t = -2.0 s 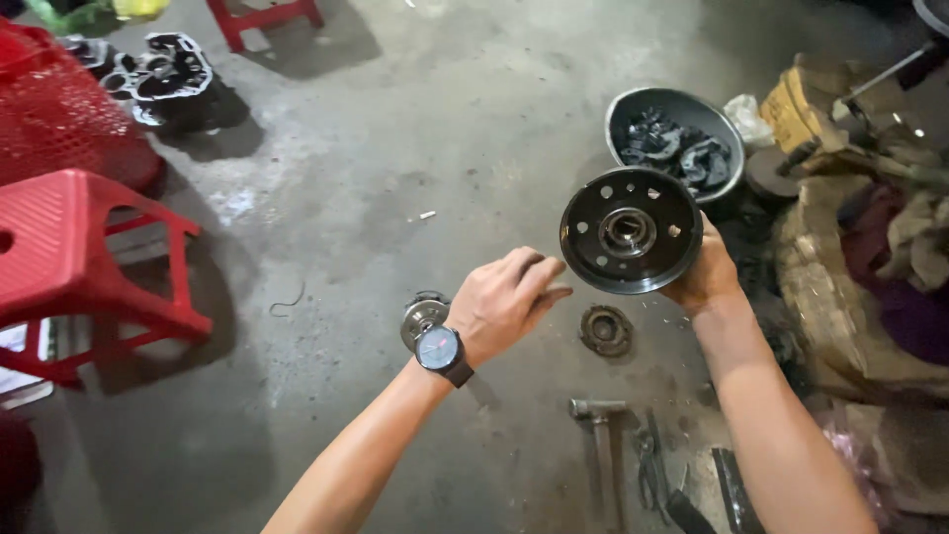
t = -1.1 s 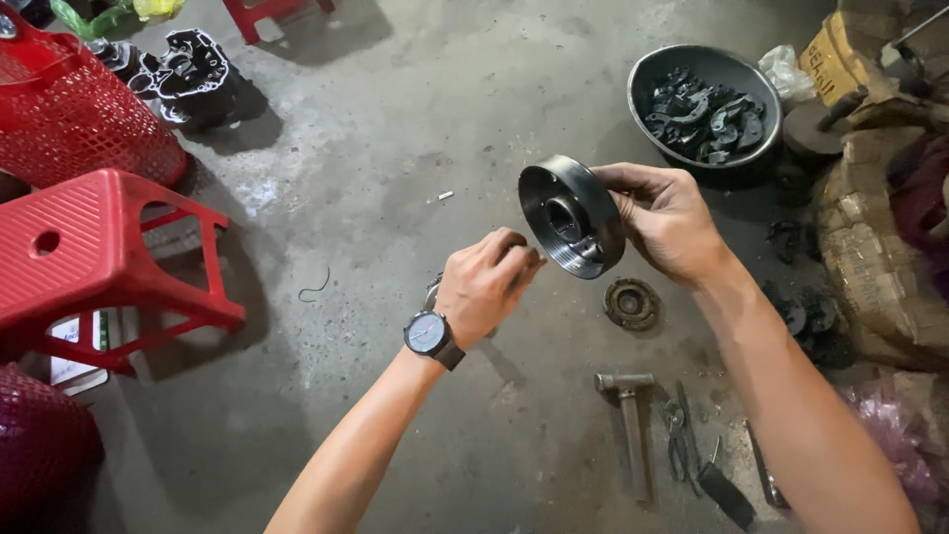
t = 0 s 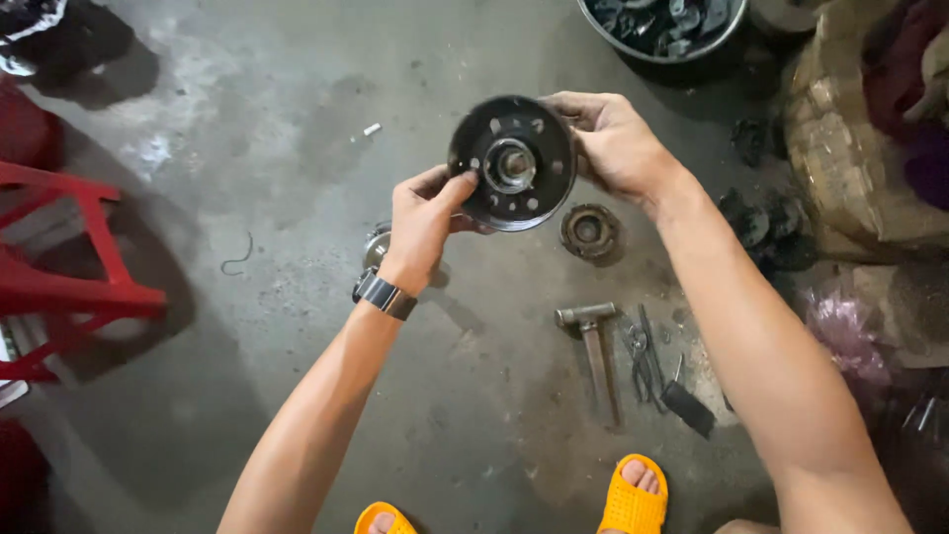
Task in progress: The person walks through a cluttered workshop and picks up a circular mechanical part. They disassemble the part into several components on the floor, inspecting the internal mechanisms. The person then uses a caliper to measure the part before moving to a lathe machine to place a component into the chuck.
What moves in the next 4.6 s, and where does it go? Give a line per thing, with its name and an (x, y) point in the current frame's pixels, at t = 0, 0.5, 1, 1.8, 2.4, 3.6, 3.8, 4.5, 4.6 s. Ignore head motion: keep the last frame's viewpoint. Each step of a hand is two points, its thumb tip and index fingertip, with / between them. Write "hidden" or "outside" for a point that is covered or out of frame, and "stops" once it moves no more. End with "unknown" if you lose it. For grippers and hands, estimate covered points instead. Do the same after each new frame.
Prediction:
black clutch drum: (512, 163) (511, 287) (520, 295) stops
round clutch shoe assembly: (589, 231) (583, 232) (581, 225) (531, 224) (501, 231) (524, 327) (541, 330) (523, 264) (524, 257)
left hand: (470, 181)/(480, 175) (490, 298)/(489, 306) (489, 297)/(480, 303) (467, 270)/(480, 257) (436, 200)/(450, 185) (550, 384)/(481, 277) (568, 390)/(497, 285) (546, 327)/(479, 241) (525, 319)/(474, 253)
right hand: (548, 126)/(531, 113) (568, 234)/(616, 212) (559, 247)/(595, 201) (559, 256)/(527, 173) (531, 274)/(502, 173) (600, 357)/(537, 250) (606, 389)/(527, 249) (543, 323)/(506, 225) (522, 310)/(509, 221)

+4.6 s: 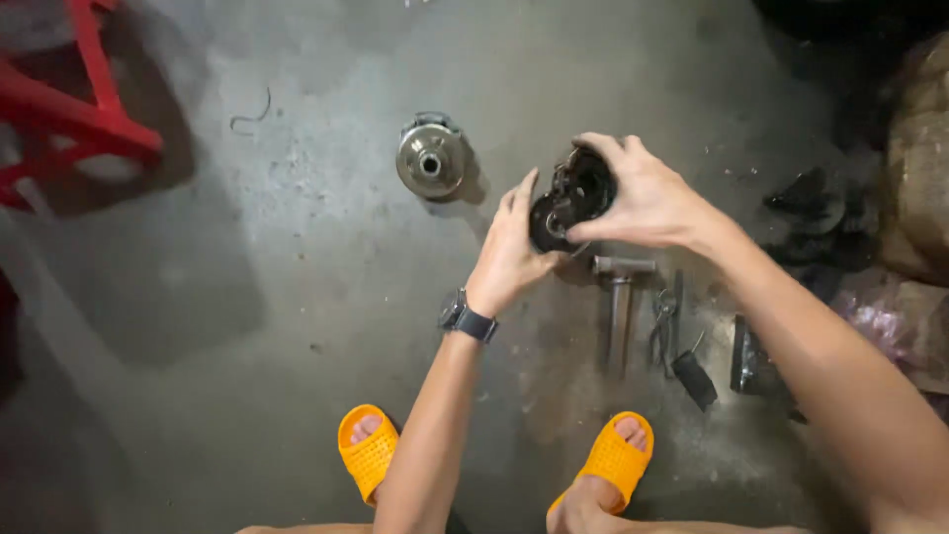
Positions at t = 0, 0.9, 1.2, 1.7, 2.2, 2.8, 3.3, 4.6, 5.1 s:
black clutch drum: (555, 224) (555, 224) (555, 224) (555, 224) (526, 255) (544, 252) (555, 264) (541, 275) (541, 280)
round clutch shoe assembly: (587, 185) (561, 223) (562, 224) (560, 226) (543, 253) (569, 255) (718, 208) (539, 281) (538, 285)
left hand: (570, 254)/(533, 167) (526, 249)/(518, 233) (521, 248)/(516, 233) (522, 252)/(519, 241) (484, 217)/(524, 212) (509, 221)/(551, 215) (486, 233)/(576, 213) (473, 252)/(524, 237) (476, 250)/(559, 232)
right hand: (571, 244)/(580, 140) (568, 260)/(559, 191) (571, 262)/(564, 190) (559, 261)/(560, 185) (536, 298)/(542, 201) (565, 312)/(567, 195) (718, 286)/(740, 91) (598, 259)/(589, 213) (630, 233)/(622, 191)

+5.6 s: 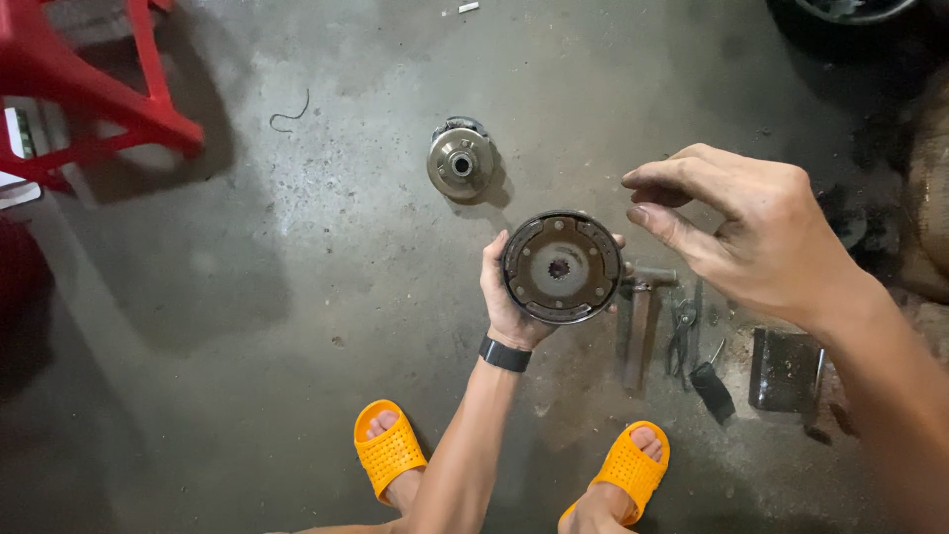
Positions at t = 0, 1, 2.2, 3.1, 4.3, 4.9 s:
black clutch drum: (562, 267) (554, 265) (530, 262) (557, 287) (565, 274) (565, 270)
round clutch shoe assembly: (560, 268) (554, 267) (565, 267) (687, 154) (681, 160) (695, 153)
left hand: (503, 234)/(578, 218) (491, 235)/(533, 224) (500, 233)/(542, 226) (502, 242)/(529, 251) (510, 239)/(554, 234) (510, 238)/(541, 237)
right hand: (644, 217)/(633, 183) (554, 304)/(569, 289) (585, 301)/(582, 283) (720, 172)/(687, 150) (725, 161)/(694, 147) (772, 123)/(737, 140)

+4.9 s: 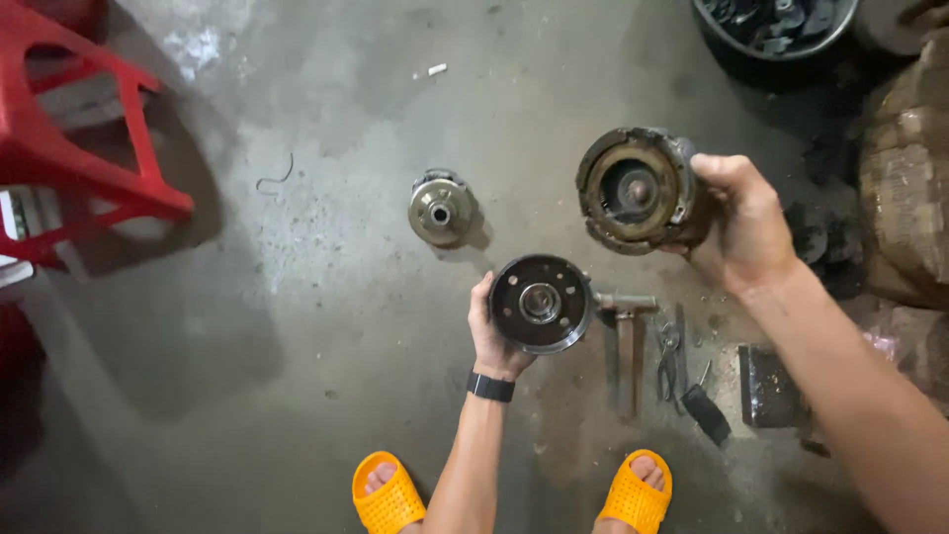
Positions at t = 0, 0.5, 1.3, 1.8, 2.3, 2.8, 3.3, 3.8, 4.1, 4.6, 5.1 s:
black clutch drum: (540, 304) (549, 268) (605, 208) (595, 193) stops
round clutch shoe assembly: (641, 190) (664, 195) (739, 189) (678, 182) (527, 262) (528, 275) (556, 286) (559, 284) (563, 282) (554, 282) (551, 277)
left hand: (486, 277)/(516, 273) (522, 251)/(528, 251) (589, 194)/(571, 185) (561, 285)/(533, 163) (527, 351)/(466, 188) (537, 370)/(477, 200) (554, 375)/(503, 214) (551, 379)/(510, 209) (548, 374)/(509, 209) (545, 360)/(501, 215) (549, 359)/(494, 208)
right hand: (703, 159)/(676, 176) (741, 160)/(717, 188) (800, 165)/(781, 177) (773, 139)/(728, 144) (603, 191)/(548, 202) (557, 368)/(575, 186) (581, 360)/(604, 204) (583, 362)/(608, 200) (591, 364)/(612, 197) (583, 377)/(594, 200) (573, 375)/(584, 192)

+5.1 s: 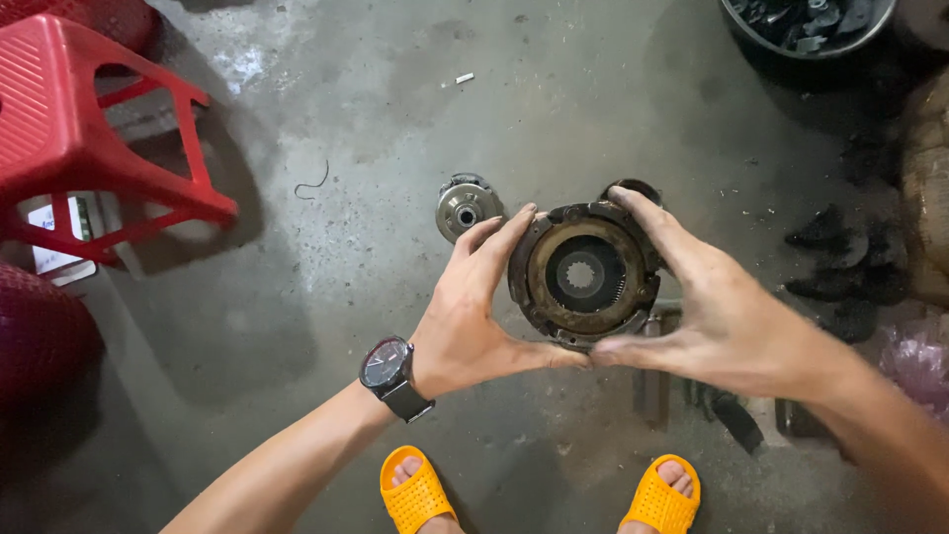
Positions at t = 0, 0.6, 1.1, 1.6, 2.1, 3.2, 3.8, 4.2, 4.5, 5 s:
round clutch shoe assembly: (583, 276) (593, 291) (594, 298) (592, 301) (591, 302) (580, 299) (582, 293) (577, 287) (570, 282) (589, 311)
left hand: (580, 355)/(529, 210) (577, 382)/(533, 220) (578, 384)/(536, 227) (576, 387)/(534, 234) (579, 385)/(537, 232) (569, 384)/(529, 229) (568, 365)/(528, 223) (563, 357)/(533, 214) (565, 354)/(526, 215) (580, 386)/(548, 237)
right hand: (604, 371)/(616, 194) (597, 365)/(636, 199) (601, 376)/(635, 211) (598, 375)/(632, 221) (600, 382)/(630, 216) (608, 397)/(622, 218) (610, 378)/(622, 216) (603, 375)/(614, 204) (652, 331)/(613, 197) (673, 264)/(596, 272)

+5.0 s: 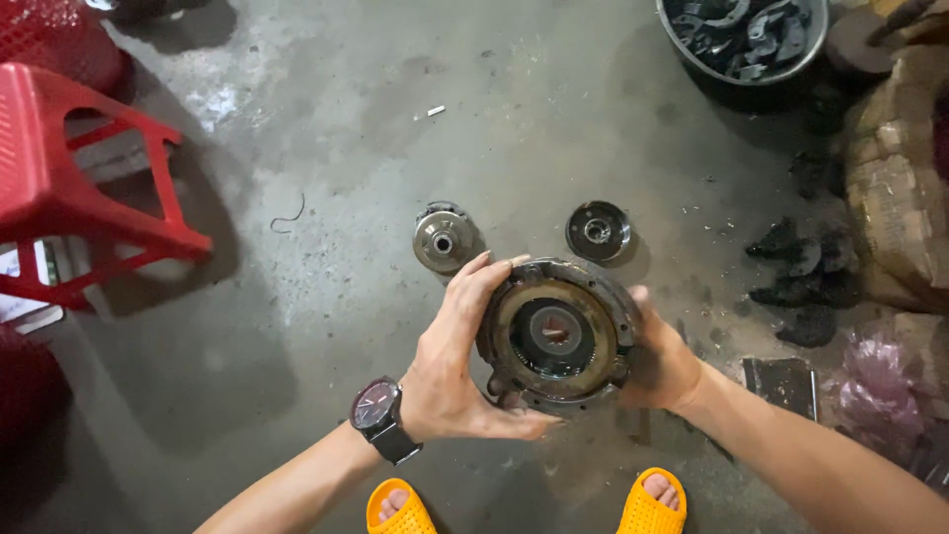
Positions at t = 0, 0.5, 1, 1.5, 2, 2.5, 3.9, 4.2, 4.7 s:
round clutch shoe assembly: (558, 334) (558, 338) (558, 333) (561, 343) (571, 329) (584, 329) (571, 292) (518, 293) (546, 318)
left hand: (552, 407)/(512, 266) (550, 407)/(517, 269) (547, 402)/(516, 268) (549, 406)/(525, 281) (550, 392)/(509, 260) (568, 389)/(536, 268) (553, 345)/(564, 278) (526, 369)/(485, 223) (545, 397)/(518, 244)
right hand: (634, 284)/(564, 294) (635, 306)/(574, 308) (632, 295)/(572, 304) (619, 286)/(568, 304) (632, 278)/(578, 287) (649, 274)/(592, 285) (533, 356)/(586, 279) (577, 387)/(577, 225) (572, 401)/(561, 246)

